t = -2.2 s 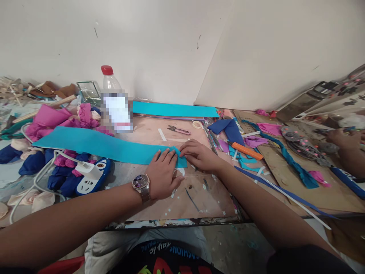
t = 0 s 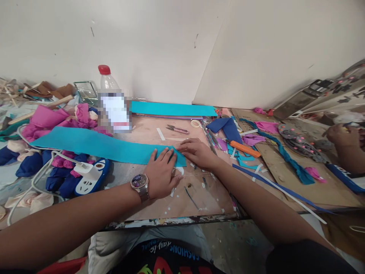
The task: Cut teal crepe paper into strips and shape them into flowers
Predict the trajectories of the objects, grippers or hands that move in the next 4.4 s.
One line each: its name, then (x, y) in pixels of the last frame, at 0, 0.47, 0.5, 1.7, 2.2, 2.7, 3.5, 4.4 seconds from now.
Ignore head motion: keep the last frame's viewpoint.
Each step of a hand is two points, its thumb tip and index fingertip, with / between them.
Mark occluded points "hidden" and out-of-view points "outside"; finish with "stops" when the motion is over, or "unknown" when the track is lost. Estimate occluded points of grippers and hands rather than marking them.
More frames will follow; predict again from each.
right hand: (183, 152)/(177, 150) (181, 153)/(175, 152) (181, 153)/(175, 152) (181, 154)/(175, 154) (181, 155)/(175, 155) (182, 155)/(175, 155) (194, 157)/(190, 165) (192, 160)/(184, 159)

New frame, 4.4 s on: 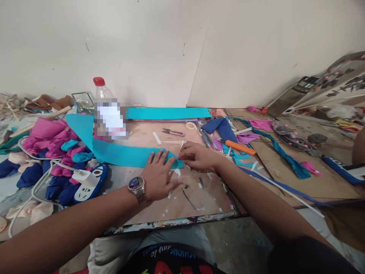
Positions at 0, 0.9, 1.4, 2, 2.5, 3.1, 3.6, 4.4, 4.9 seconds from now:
teal crepe paper strip: (113, 154) (117, 154) (119, 159) (119, 158) (114, 156) (108, 157) (111, 154) (118, 156) (119, 156)
left hand: (183, 181)/(176, 160) (181, 178)/(175, 157) (174, 164)/(178, 152) (173, 156)/(171, 158) (167, 152)/(166, 154) (157, 151)/(157, 151) (157, 154)/(158, 155) (162, 162)/(162, 164) (160, 156)/(157, 162)
right hand: (187, 161)/(179, 160) (184, 160)/(179, 161) (184, 165)/(179, 165) (183, 160)/(182, 153) (178, 154)/(174, 150) (163, 158)/(163, 149) (165, 160)/(166, 162) (165, 163)/(165, 161) (168, 159)/(169, 163)

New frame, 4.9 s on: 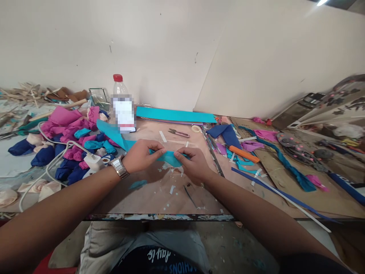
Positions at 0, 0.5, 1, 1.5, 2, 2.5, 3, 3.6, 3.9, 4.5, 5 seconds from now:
left hand: (167, 150)/(163, 156) (169, 154)/(166, 157) (170, 156)/(168, 160) (169, 156)/(168, 158) (169, 156)/(170, 158) stops

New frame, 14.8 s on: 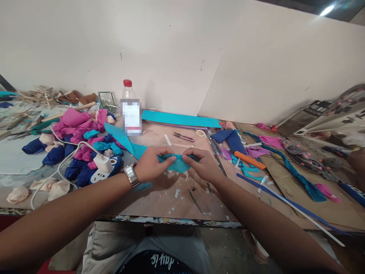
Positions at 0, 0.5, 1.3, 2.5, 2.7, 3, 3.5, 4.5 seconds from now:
right hand: (182, 156)/(182, 160) (179, 160)/(178, 161) (180, 163)/(177, 162) (184, 158)/(181, 157) (183, 159)/(180, 158) (182, 163)/(178, 161) (182, 161)/(178, 160) (180, 160)/(179, 160)

